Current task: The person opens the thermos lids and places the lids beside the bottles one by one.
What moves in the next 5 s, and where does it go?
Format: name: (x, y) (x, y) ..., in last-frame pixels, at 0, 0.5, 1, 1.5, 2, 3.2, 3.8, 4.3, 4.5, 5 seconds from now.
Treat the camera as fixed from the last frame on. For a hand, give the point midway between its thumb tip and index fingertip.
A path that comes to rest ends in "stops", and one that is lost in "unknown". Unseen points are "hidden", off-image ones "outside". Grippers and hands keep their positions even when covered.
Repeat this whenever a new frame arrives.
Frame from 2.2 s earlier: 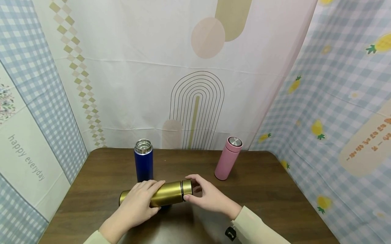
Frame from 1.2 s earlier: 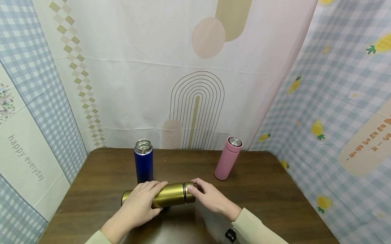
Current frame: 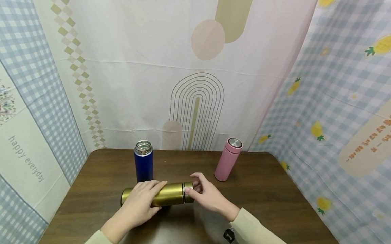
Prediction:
gold thermos bottle: (154, 195) (152, 195) (152, 196) (152, 196) (152, 196) (155, 196) (164, 184) (172, 170) (174, 168) (177, 161)
gold thermos lid: (189, 192) (188, 192) (188, 193) (189, 195) (190, 194) (196, 187) (198, 190) (198, 193) (198, 194) (195, 197)
right hand: (189, 183) (186, 187) (186, 185) (185, 192) (186, 192) (192, 186) (194, 188) (194, 192) stops

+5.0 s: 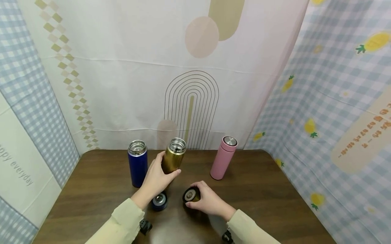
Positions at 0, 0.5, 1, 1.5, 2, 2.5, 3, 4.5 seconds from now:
left hand: (175, 160) (173, 159) (175, 160) (176, 159) (170, 165) (169, 176) (189, 180) (221, 163)
right hand: (190, 194) (187, 195) (185, 196) (185, 198) (186, 193) (198, 183) (219, 167) (228, 146)

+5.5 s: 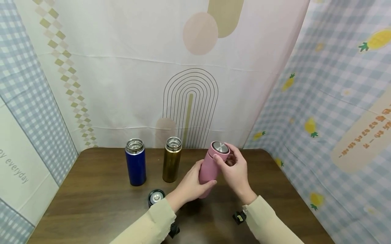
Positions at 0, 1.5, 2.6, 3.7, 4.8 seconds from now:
pink thermos bottle: (210, 172) (157, 188) (169, 196) (164, 194) (163, 192)
pink thermos lid: (219, 150) (191, 183) (190, 182) (188, 180) (186, 182)
left hand: (212, 170) (168, 185) (170, 196) (167, 192) (166, 191)
right hand: (221, 150) (187, 178) (184, 180) (184, 176) (187, 179)

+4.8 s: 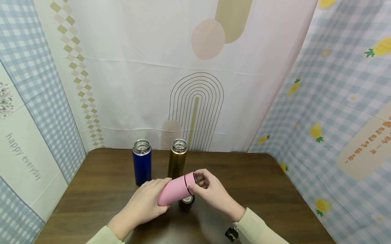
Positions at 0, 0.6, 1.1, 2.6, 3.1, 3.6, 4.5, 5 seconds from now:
pink thermos bottle: (169, 192) (159, 191) (154, 196) (159, 195) stops
pink thermos lid: (191, 183) (192, 183) (189, 192) stops
right hand: (192, 180) (192, 180) (188, 187) (190, 183) (192, 189) (190, 189) stops

